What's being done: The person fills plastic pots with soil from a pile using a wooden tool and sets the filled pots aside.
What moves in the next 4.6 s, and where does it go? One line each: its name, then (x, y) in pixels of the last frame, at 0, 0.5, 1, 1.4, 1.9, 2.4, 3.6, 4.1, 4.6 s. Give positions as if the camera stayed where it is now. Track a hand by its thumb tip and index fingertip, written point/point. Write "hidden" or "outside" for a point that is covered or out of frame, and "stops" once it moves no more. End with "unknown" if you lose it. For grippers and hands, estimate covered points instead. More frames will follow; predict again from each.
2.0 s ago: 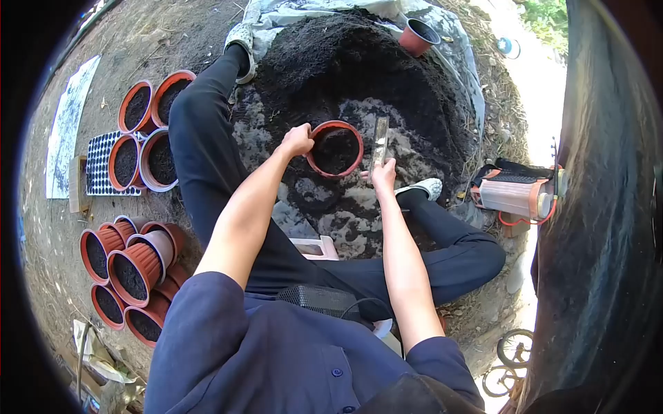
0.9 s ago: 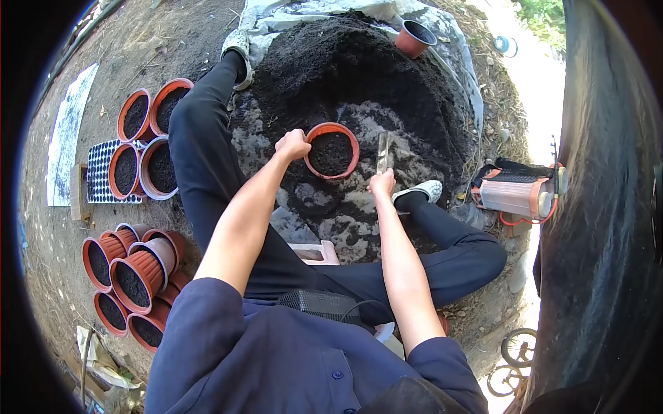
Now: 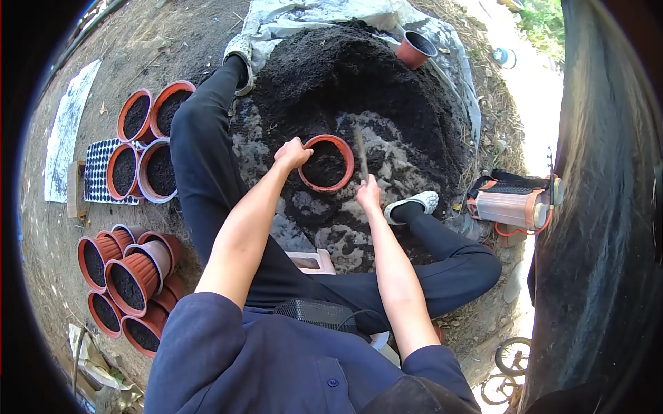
flat wooden stick: (362, 157) (380, 158) (368, 161) (379, 166) (368, 155) (366, 158) (363, 157) (387, 157) (393, 160)
left hand: (310, 152)/(300, 150) (306, 172)/(304, 170) (315, 178)/(304, 170) (312, 171)/(311, 159) (314, 171)/(309, 169) (306, 162)/(304, 152) (310, 160)/(306, 146) (311, 158)/(305, 149) (311, 167)/(309, 168)
right hand: (362, 181)/(364, 177) (368, 178)/(370, 175) (372, 186)/(376, 182) (368, 183)/(366, 182) (362, 180)/(366, 176) (365, 179)/(369, 179) (372, 180)/(377, 173) (377, 178)/(383, 175) (378, 174)/(383, 173)

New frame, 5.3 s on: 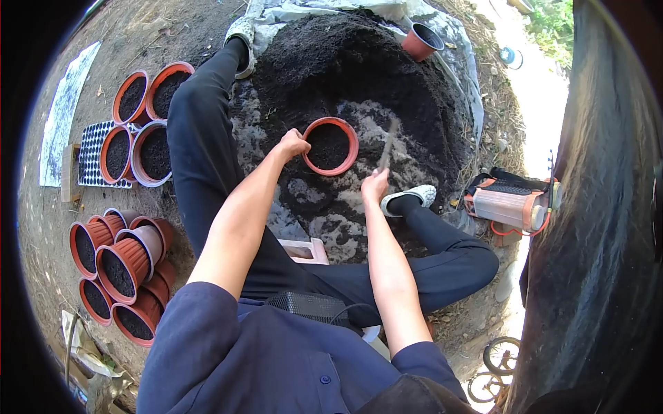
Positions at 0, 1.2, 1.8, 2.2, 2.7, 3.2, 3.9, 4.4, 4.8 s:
flat wooden stick: (387, 147) (364, 150) (382, 147) (386, 145) (389, 144) (385, 144) (385, 141) (360, 144) (373, 133)
right hand: (377, 170)/(382, 168) (364, 176)/(368, 175) (372, 170)/(378, 169) (378, 168)/(381, 169) (378, 167)/(380, 168) (374, 164)/(377, 165) (369, 164)/(373, 164) (362, 168)/(366, 166) (373, 161)/(378, 160)

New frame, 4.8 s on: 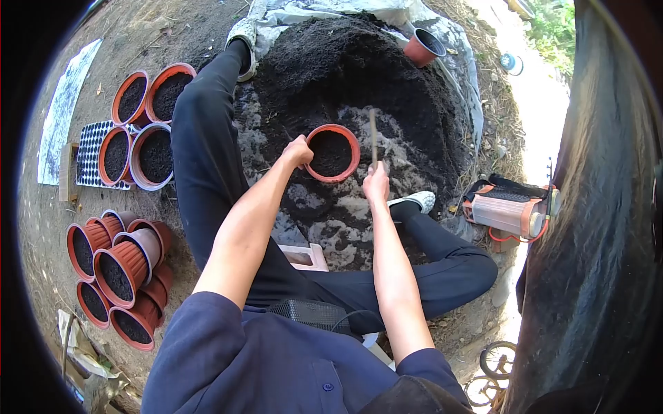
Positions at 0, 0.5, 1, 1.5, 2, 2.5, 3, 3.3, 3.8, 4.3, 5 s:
terracotta plastic pot filled with soil: (333, 153) (334, 158) (329, 158) (331, 158) (334, 146) (331, 145) (338, 153) (338, 153) (338, 153) (339, 154) (347, 146)
flat wooden stick: (374, 140) (362, 150) (364, 146) (365, 151) (377, 156) (363, 148) (370, 152) (373, 151) (395, 148) (385, 126) (402, 162)
left hand: (307, 157)/(309, 147) (310, 168)/(312, 168) (308, 144)/(304, 136) (310, 163)/(303, 156) (310, 156)/(299, 141) (308, 148)/(303, 135) (316, 153)/(309, 135) (316, 149)/(315, 137) (316, 156)/(309, 146) (316, 155)/(315, 142) (332, 144)/(332, 142)
right hand: (374, 168)/(378, 166) (366, 176)/(368, 173) (365, 172)/(369, 168) (361, 176)/(363, 174) (365, 174)/(368, 174) (364, 175)/(369, 173) (370, 176)/(374, 176) (370, 174)/(373, 174) (377, 170)/(381, 167) (382, 161)/(388, 154) (391, 184)/(393, 185)

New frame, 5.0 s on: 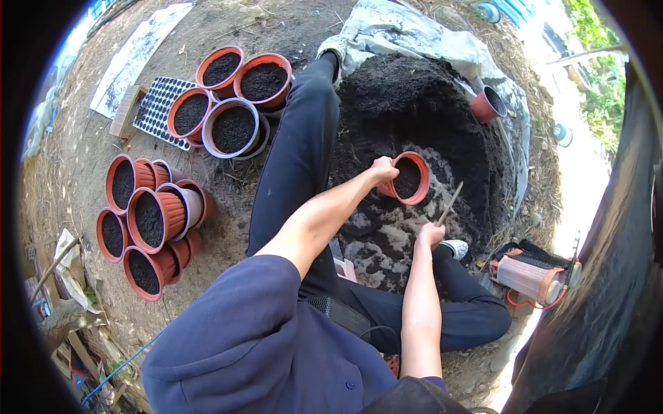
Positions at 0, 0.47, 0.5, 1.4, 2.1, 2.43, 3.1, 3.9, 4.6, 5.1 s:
terracotta plastic pot filled with soil: (406, 178) (434, 110) (430, 100) (210, 54) stops
flat wooden stick: (450, 205) (451, 203) (450, 201) (435, 190) (427, 188) (429, 183) (601, 246) (488, 340) (500, 328) (478, 320)
ribbed terracotta pot with drainage holes: hidden (476, 332) (476, 332) (476, 332) (476, 332) (476, 332) (476, 332) (483, 331) (474, 338) (447, 329)
nested stack of small red and grey pots: hidden hidden hidden hidden hidden hidden (543, 358) (499, 329) (490, 326) (469, 292)
left hand: (394, 173)/(394, 170) (412, 106)/(409, 103) (408, 95)/(406, 93) (199, 63)/(202, 62) (197, 65)/(199, 67) (223, 67)/(225, 71) (338, 61)/(336, 63) (351, 49)/(343, 53) (368, 61)/(356, 63) (368, 64)/(358, 66)
right hand: (435, 223)/(436, 224) (432, 215)/(430, 216) (430, 213)/(429, 213) (421, 208)/(420, 210) (415, 207)/(416, 209) (416, 200)/(417, 202) (585, 241)/(578, 236) (480, 344)/(477, 344) (495, 345)/(492, 344) (467, 322)/(466, 331)

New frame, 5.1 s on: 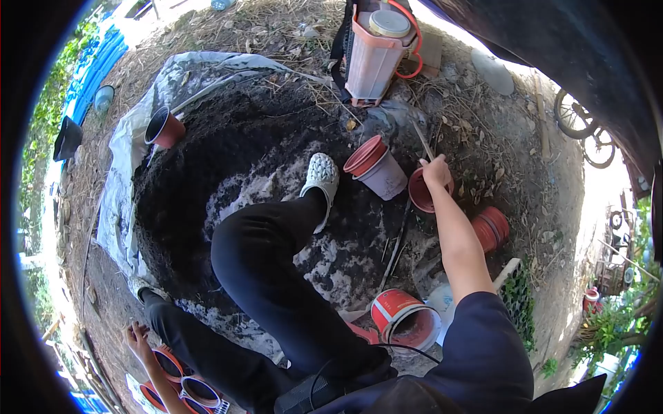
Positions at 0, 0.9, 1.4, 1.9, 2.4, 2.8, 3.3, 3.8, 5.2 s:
flat wooden stick: (424, 142) (400, 116) (80, 229) (90, 360) (66, 258) (173, 191) (186, 179) (149, 191) (149, 240)
ribbed terracotta pot with drainage holes: (427, 190) (389, 169) (125, 288) (137, 369) (104, 308) (144, 289) (156, 271) stops
left hand: (132, 322)/(136, 322) (143, 338)/(141, 333) (151, 371)/(125, 354) (141, 405)/(141, 403) (97, 345)/(104, 340) (130, 296)/(138, 303) (157, 285)/(140, 278) (152, 278)/(140, 277) (136, 273)/(139, 278)
right hand: (423, 160)/(438, 161) (423, 151)/(435, 145) (121, 265)/(138, 251) (135, 381)/(138, 374) (82, 269)/(98, 274) (179, 205)/(184, 208) (190, 194)/(194, 197) (158, 204)/(162, 207) (160, 239)/(166, 235)

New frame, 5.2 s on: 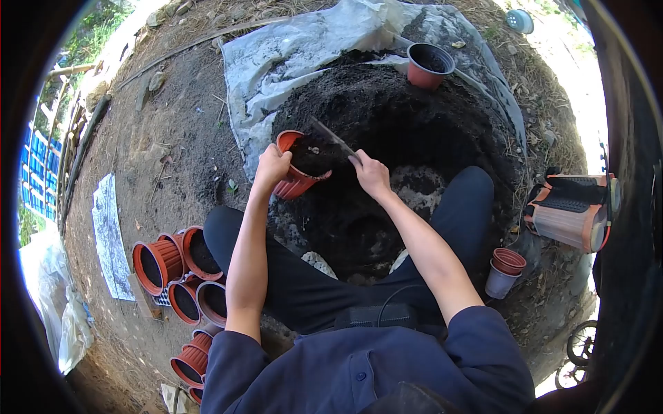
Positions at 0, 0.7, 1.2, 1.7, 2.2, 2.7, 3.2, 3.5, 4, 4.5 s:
flat wooden stick: (335, 140) (367, 150) (400, 134) (358, 153) (386, 127) (435, 132) (468, 119) (433, 139) (391, 151) (417, 104)
ribbed terracotta pot with drainage holes: (300, 166) (320, 152) (320, 152) (323, 149) (319, 152) (322, 126) (337, 121) (342, 118) stops
left hand: (287, 153)/(283, 159) (319, 139)/(307, 143) (320, 148)/(309, 147) (321, 142)/(309, 138) (307, 142)/(296, 149) (300, 143)/(300, 144) (314, 136)/(312, 141) (316, 133)/(318, 139) (314, 126)/(316, 135) (314, 125)/(315, 134)
right hand: (353, 157)/(359, 159) (371, 158)/(374, 160) (394, 151)/(394, 156) (367, 167)/(369, 162) (386, 151)/(385, 155) (419, 145)/(417, 146) (459, 126)/(455, 130) (426, 137)/(424, 138) (396, 142)/(393, 144) (411, 129)/(410, 129)

